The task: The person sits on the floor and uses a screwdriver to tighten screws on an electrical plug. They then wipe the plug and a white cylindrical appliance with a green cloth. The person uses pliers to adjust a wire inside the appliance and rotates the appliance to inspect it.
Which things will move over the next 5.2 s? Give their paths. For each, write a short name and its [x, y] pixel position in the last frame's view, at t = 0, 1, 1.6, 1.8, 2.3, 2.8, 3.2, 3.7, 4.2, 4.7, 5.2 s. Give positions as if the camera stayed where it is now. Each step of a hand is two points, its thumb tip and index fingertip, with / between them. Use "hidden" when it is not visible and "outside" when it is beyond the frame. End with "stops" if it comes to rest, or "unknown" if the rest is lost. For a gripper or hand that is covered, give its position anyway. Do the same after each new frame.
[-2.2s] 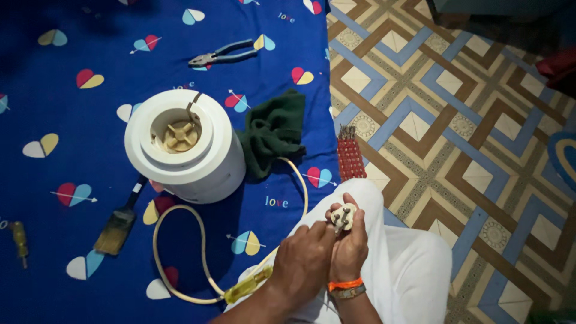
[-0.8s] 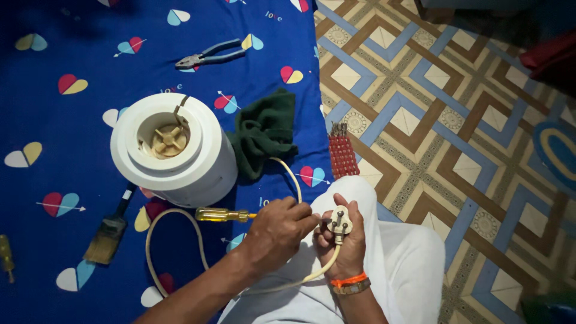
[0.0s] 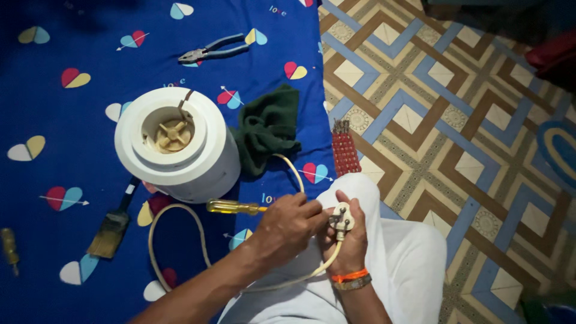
white three-pin plug with cord: [341, 218] [338, 220] [338, 220] [337, 219] [337, 220] [334, 220] [333, 221] stops
long yellow-handled screwdriver: [256, 209] [253, 209] [251, 211] [259, 216] [258, 221] [257, 243] [256, 223] [252, 222] stops
left hand: [311, 228]/[329, 214] [313, 224]/[329, 214] [309, 226]/[327, 215] [318, 230]/[329, 218] [317, 232]/[331, 217] [323, 233]/[322, 228] [321, 226]/[318, 224] [314, 219]/[317, 220] [315, 216]/[315, 219] stops
right hand: [357, 203]/[338, 194] [356, 203]/[334, 194] [356, 203]/[336, 194] [355, 205]/[334, 195] [355, 205]/[333, 194] [349, 206]/[332, 195] stops

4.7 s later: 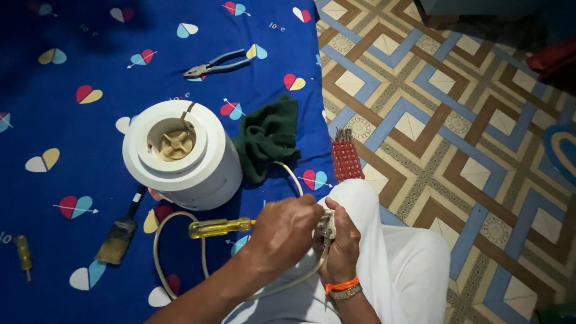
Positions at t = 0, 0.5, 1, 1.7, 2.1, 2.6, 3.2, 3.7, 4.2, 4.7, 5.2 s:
white three-pin plug with cord: [327, 226] [328, 224] [324, 224] [321, 228] [321, 228] [320, 229] [320, 227] [332, 214] [327, 210] [321, 193] [325, 196]
long yellow-handled screwdriver: [248, 224] [246, 224] [241, 219] [235, 212] [236, 212] [238, 207] [239, 213] [188, 252] [145, 284] stops
dark green cloth: [267, 138] [267, 138] [267, 138] [267, 138] [267, 138] [267, 138] [267, 138] [267, 138] [267, 138] [284, 137] [263, 131]
left hand: [311, 221]/[314, 220] [309, 218]/[314, 218] [309, 214]/[312, 207] [310, 221]/[302, 213] [311, 220]/[301, 214] [310, 221]/[302, 215] [313, 216]/[306, 212] [186, 258]/[186, 261] [273, 176]/[277, 153] [288, 168]/[282, 171] [290, 163]/[286, 167]
right hand: [343, 210]/[328, 199] [347, 210]/[329, 201] [341, 215]/[321, 200] [333, 213]/[312, 208] [332, 214]/[313, 207] [331, 213]/[312, 208] [332, 213]/[312, 206] [347, 201]/[328, 191] [341, 197]/[322, 189] [335, 180]/[317, 179] [339, 179]/[321, 181]

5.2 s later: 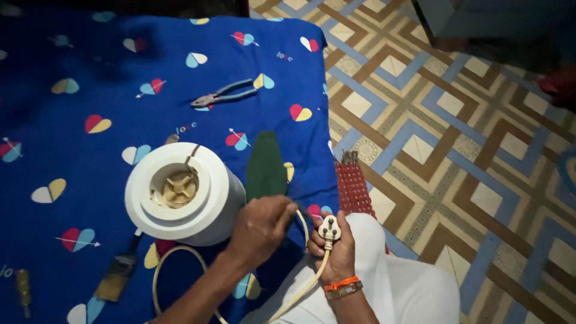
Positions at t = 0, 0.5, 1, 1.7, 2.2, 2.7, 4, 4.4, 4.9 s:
dark green cloth: [266, 171] [280, 127] [283, 181] [296, 234] [296, 236] [297, 235] [306, 253] [306, 249] [301, 237]
left hand: [294, 202]/[289, 205] [274, 100]/[270, 78] [275, 171]/[284, 171] [327, 260]/[322, 250] [328, 256]/[328, 240] [326, 252]/[326, 238] [333, 273]/[336, 257] [331, 275]/[335, 261] [330, 264]/[328, 247]
right hand: [344, 212]/[326, 213] [356, 215]/[336, 216] [355, 214]/[335, 215] [342, 216]/[323, 213] [343, 221]/[321, 215] [342, 216]/[323, 224] [349, 221]/[329, 221] stops

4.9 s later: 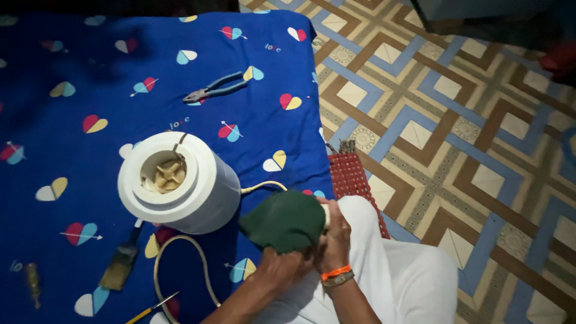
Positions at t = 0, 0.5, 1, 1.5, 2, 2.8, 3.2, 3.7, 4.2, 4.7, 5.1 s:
white three-pin plug with cord: [326, 216] [324, 214] [320, 220] [316, 225] [313, 230] hidden hidden hidden hidden [314, 232] [318, 230]
dark green cloth: [284, 221] [285, 215] [283, 214] [283, 209] [281, 213] [282, 218] [282, 222] [284, 222] [284, 219] [277, 215] [278, 209]
left hand: [317, 248]/[315, 231] [319, 232]/[313, 215] [306, 231]/[306, 226] [307, 237]/[306, 229] [305, 240]/[303, 235] [314, 238]/[301, 245] [306, 249]/[298, 249] [307, 248]/[305, 247] [313, 245]/[304, 245] [311, 227]/[296, 231] [315, 219]/[296, 228]
right hand: [337, 204]/[316, 200] [341, 206]/[314, 200] [325, 200]/[308, 202] [326, 202]/[311, 222] [325, 212]/[329, 197] [321, 212]/[320, 200] [322, 209]/[319, 204] [325, 210]/[322, 204] [325, 209]/[323, 204] [321, 212]/[320, 203] [324, 211]/[312, 216]

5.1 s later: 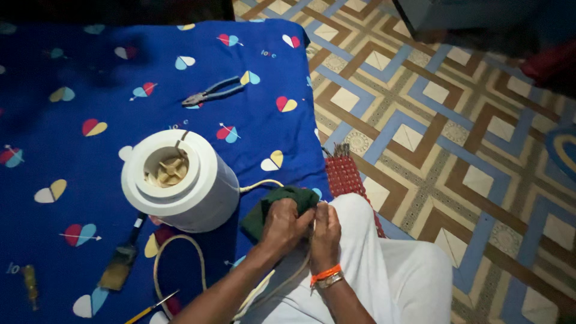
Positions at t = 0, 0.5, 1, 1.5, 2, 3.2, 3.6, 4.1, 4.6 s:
white three-pin plug with cord: [318, 223] [322, 220] [320, 215] [318, 214] [314, 215] [336, 218] [333, 222] [334, 226] [330, 222]
dark green cloth: [279, 203] [282, 214] [283, 214] [279, 212] [282, 216] [287, 216] [283, 221] [285, 216] [277, 217]
left hand: [315, 212]/[297, 221] [315, 238]/[310, 238] [310, 240]/[305, 245] [316, 230]/[305, 225] [304, 245]/[311, 231] [326, 232]/[324, 225] [320, 244]/[321, 233] [316, 242]/[311, 232] [310, 234]/[310, 250]
right hand: [324, 204]/[311, 210] [335, 200]/[316, 207] [331, 201]/[315, 207] [330, 203]/[314, 208] [325, 202]/[309, 211] [348, 199]/[330, 205] [352, 199]/[333, 207] [340, 202]/[326, 211] [356, 202]/[336, 213]

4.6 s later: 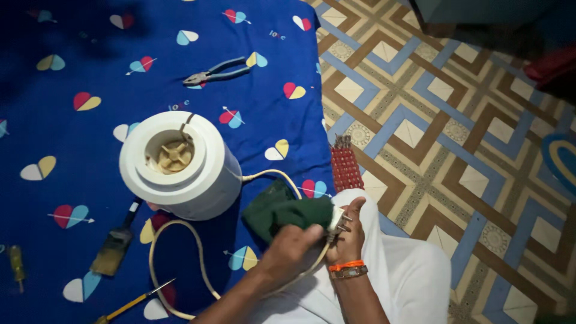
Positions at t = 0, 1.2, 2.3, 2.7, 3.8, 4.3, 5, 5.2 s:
dark green cloth: [286, 212] [289, 206] [292, 213] [288, 213] [294, 210] [296, 205] [297, 216] [299, 209]
left hand: [321, 232]/[318, 248] [332, 224]/[322, 224] [330, 237]/[330, 225] [327, 233]/[325, 232] [326, 238]/[323, 236] [333, 238]/[333, 232] [330, 243]/[330, 236] [329, 248]/[333, 230]
right hand: [366, 201]/[344, 211] [347, 206]/[327, 202] [349, 203]/[326, 201] [354, 201]/[333, 203] [348, 210]/[332, 205] [348, 211]/[330, 205] [346, 211]/[327, 202] [349, 213]/[331, 205]

